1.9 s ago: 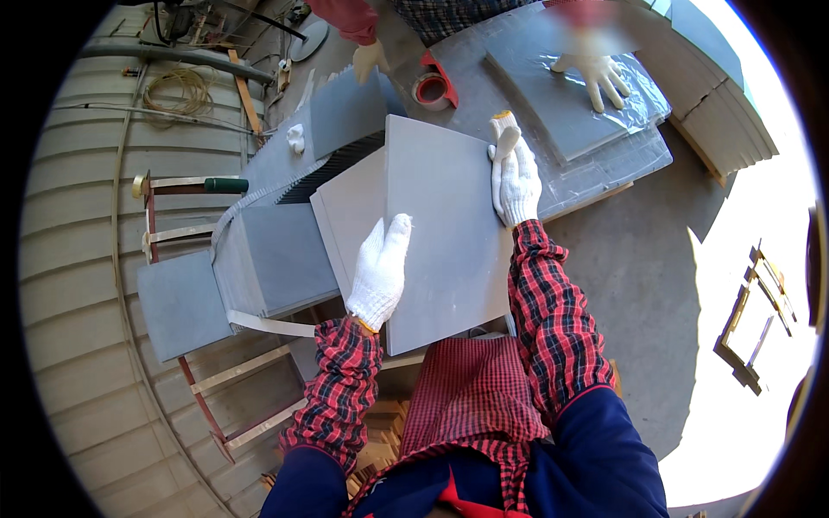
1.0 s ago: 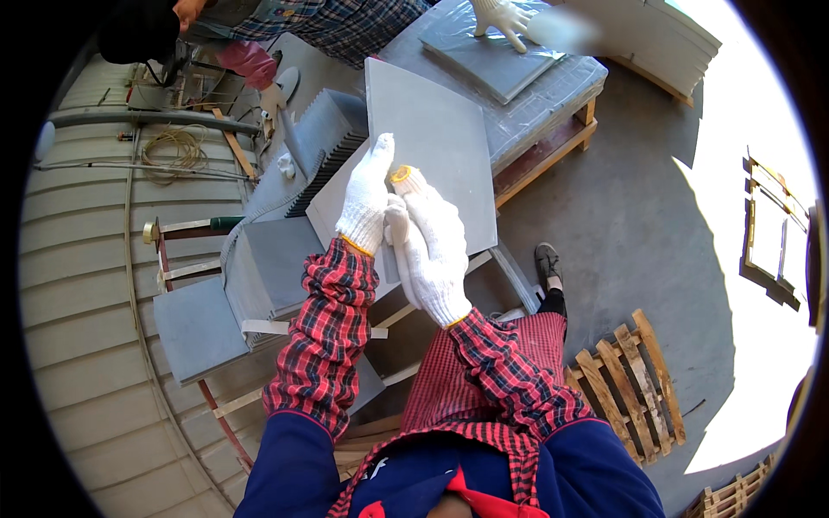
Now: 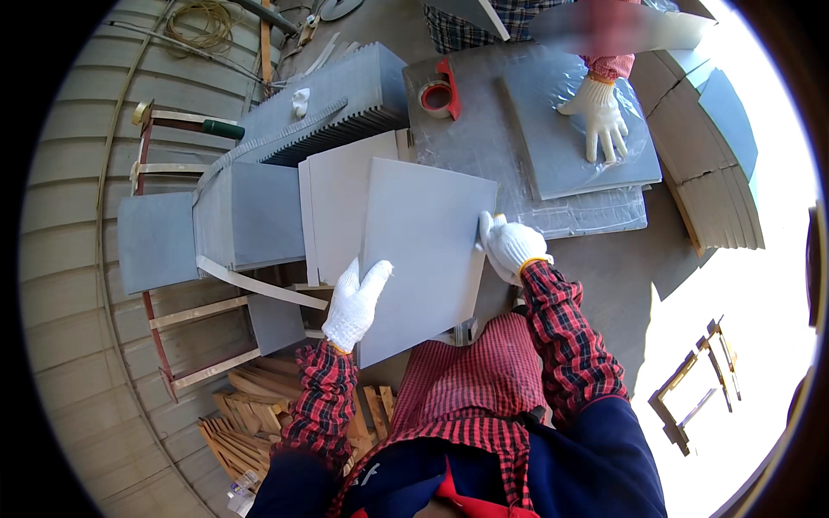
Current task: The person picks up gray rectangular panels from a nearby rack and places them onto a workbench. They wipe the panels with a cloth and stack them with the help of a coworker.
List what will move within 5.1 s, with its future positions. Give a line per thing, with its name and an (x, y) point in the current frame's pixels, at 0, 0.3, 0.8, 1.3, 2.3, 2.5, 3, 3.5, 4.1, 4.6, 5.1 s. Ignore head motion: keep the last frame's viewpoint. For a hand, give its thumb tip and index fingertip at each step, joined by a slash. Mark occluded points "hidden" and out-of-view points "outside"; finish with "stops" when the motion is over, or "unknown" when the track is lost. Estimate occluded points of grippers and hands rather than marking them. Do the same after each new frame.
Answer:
gray rectangular panel: (422, 254) (423, 249) (432, 258) (433, 289) (563, 318) (628, 296) (722, 284) (708, 273) (650, 233) (639, 215) (640, 206)
pair of white work gloves used as a cloth: (490, 236) (512, 224) (494, 166) stops
left hand: (388, 262)/(390, 256) (386, 257)/(387, 255) (393, 269)/(396, 269) (394, 308)/(395, 295) (494, 332)/(498, 306) (558, 287)/(549, 269) (644, 232)/(635, 238) (572, 207)/(563, 213) (553, 198)/(555, 210) (513, 187)/(508, 185) (523, 187)/(505, 166)
right hand: (488, 232)/(501, 234) (518, 219)/(516, 215) (490, 264)/(503, 234) (507, 290)/(509, 295) (642, 343)/(630, 311) (683, 334)/(675, 328) (747, 320)/(743, 322) (735, 313)/(734, 322) (698, 261)/(695, 241) (658, 232)/(650, 213) (652, 220)/(640, 204)

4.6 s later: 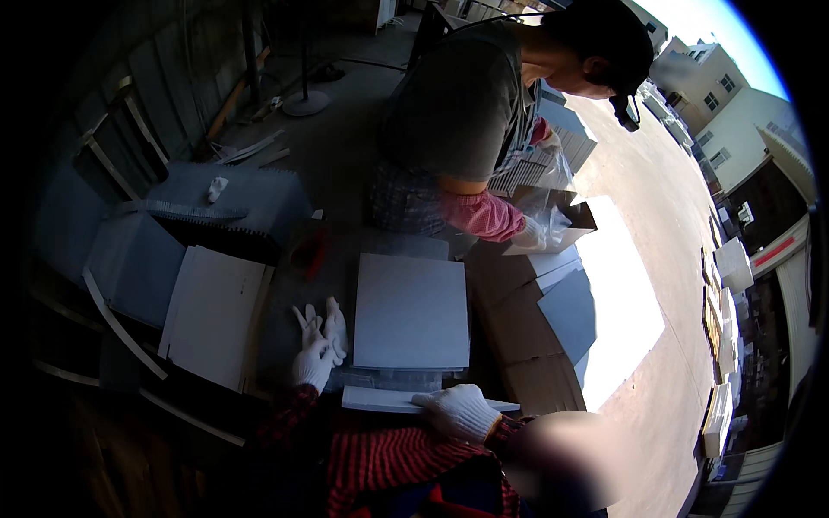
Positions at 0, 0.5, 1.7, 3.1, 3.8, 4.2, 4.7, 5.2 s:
gray rectangular panel: (412, 401) (415, 395) (414, 392) (413, 428) (399, 439) (405, 411) (424, 359) (419, 327)
left hand: (333, 351)/(331, 347) (343, 351)/(334, 331) (324, 355)/(324, 347) (353, 427)/(362, 422) (350, 449)/(356, 446) (349, 434)/(354, 427) (371, 373)/(368, 357) (379, 342)/(361, 339)
right hand: (424, 416)/(424, 401) (421, 407)/(417, 394) (414, 401)/(415, 389) (479, 410)/(471, 421) (469, 437)/(467, 448) (486, 415)/(480, 421) (491, 361)/(487, 366) (485, 326)/(480, 334)

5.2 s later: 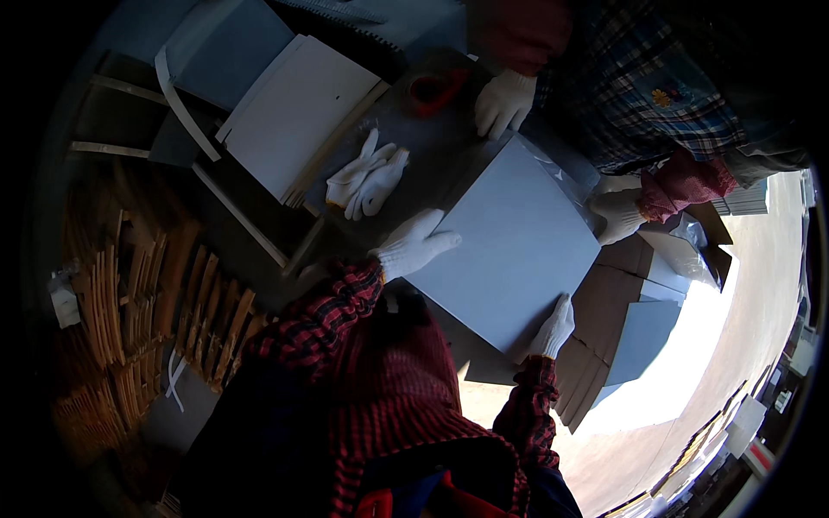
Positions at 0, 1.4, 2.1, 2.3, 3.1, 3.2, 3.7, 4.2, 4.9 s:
gray rectangular panel: (508, 246) (509, 225) (509, 222) (512, 222) (512, 244) (509, 244) hidden hidden hidden
stack of gray panels: (560, 175) hidden hidden hidden (542, 274) (534, 281) (470, 377) (511, 329) (516, 324)
left hand: (455, 238)/(438, 216) (452, 196)/(438, 170) (460, 225)/(428, 194) (464, 230)/(429, 197) (459, 250)/(458, 237) (464, 249)/(464, 235) (517, 290)/(539, 283) (491, 371)/(497, 358) (488, 368)/(500, 355)
right hand: (568, 296)/(557, 295) (576, 256)/(565, 261) (557, 284)/(540, 276) (556, 281)/(538, 277) (501, 320)/(552, 317) (498, 319)/(548, 318) (515, 387)/(524, 345) (504, 384)/(514, 342) (491, 372)/(506, 335)

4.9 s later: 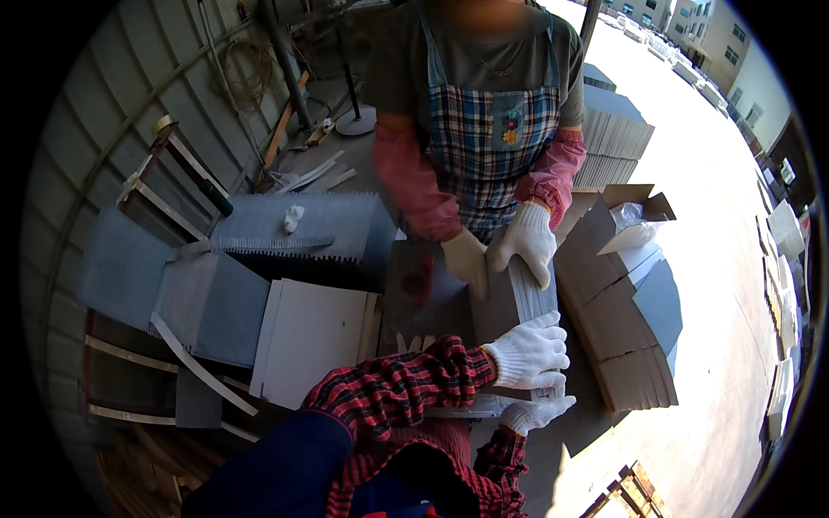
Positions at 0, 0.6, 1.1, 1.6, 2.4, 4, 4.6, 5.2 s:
stack of gray panels: (521, 308) (515, 328) (509, 328) (508, 328) (518, 319) (474, 317) stops
left hand: (557, 382)/(556, 369) (487, 242)/(485, 224) (501, 221)/(506, 224) (496, 220)/(499, 217) (556, 398)/(550, 385) outside/(528, 517) outside outside
right hand: (574, 402)/(559, 372) (556, 384)/(546, 372) (546, 380)/(541, 366) (547, 378)/(529, 362) (534, 398)/(526, 392) outside (378, 501)/(377, 497) outside

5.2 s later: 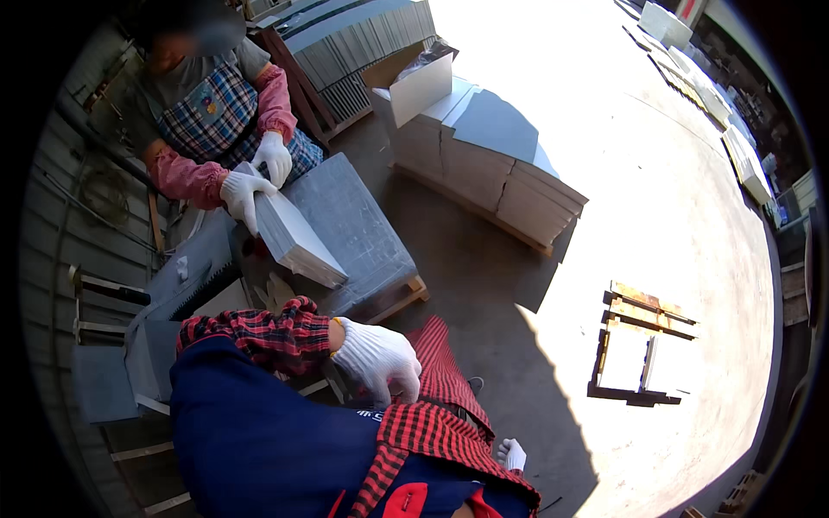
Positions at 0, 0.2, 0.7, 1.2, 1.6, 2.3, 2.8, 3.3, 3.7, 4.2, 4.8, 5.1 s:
stack of gray panels: (293, 233) (293, 233) (293, 233) (293, 233) (293, 233) (293, 233) (281, 232) (283, 225) (259, 224) (271, 205) (267, 191) (264, 188)
gray rectangular panel: hidden hidden hidden hidden hidden hidden hidden hidden (290, 207) (334, 182) (339, 185) (336, 194)
left hand: (387, 406)/(399, 401) (405, 442)/(417, 434) (421, 444)/(420, 438) (339, 398)/(355, 385) (360, 307)/(364, 300) (286, 247)/(249, 251) (296, 251)/(247, 258) (297, 238)/(251, 253) (277, 238)/(250, 258) (286, 235)/(251, 253) (292, 228)/(251, 244) (299, 223)/(253, 243)
right hand: (508, 440)/(502, 442) (567, 395)/(561, 399) (498, 341)/(497, 343) (506, 334)/(507, 343) (488, 277)/(490, 283) (416, 216)/(418, 225) (295, 181)/(292, 189) (241, 184)/(243, 176) (246, 179)/(248, 170) (316, 149)/(310, 143) (327, 146)/(320, 144) (323, 152)/(314, 147)

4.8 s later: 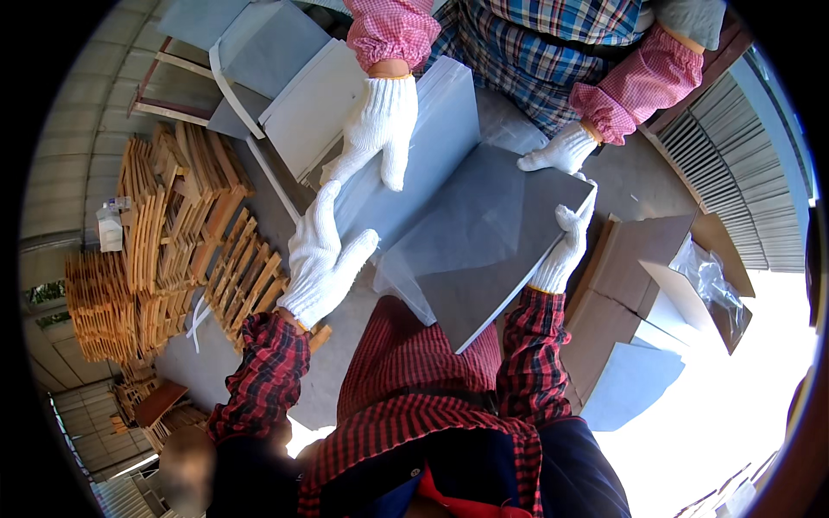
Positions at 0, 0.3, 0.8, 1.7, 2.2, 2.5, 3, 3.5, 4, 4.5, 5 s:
stack of gray panels: (417, 162) (413, 160) (371, 199) stops
gray rectangular panel: (499, 243) (489, 235) (505, 234) (470, 224) (451, 209) (439, 206) (436, 205) (438, 205) (455, 219) (456, 230) (463, 217)
left hand: (368, 236)/(327, 180) (381, 242)/(331, 180) (449, 290)/(445, 227) (453, 199)/(462, 165) (431, 201)/(436, 164) (417, 195)/(426, 164) (425, 194)/(437, 163) (424, 190)/(437, 161) (423, 185)/(428, 158) (420, 261)/(411, 206) (437, 247)/(427, 210)
right hand: (564, 212)/(580, 180) (556, 201)/(578, 167) (557, 188)/(571, 157) (515, 149)/(550, 123) (502, 126)/(540, 118) (488, 117)/(526, 109) (485, 116)/(525, 106) (485, 116)/(525, 107) (512, 134)/(546, 120) (521, 146)/(554, 123) (516, 135)/(545, 116)

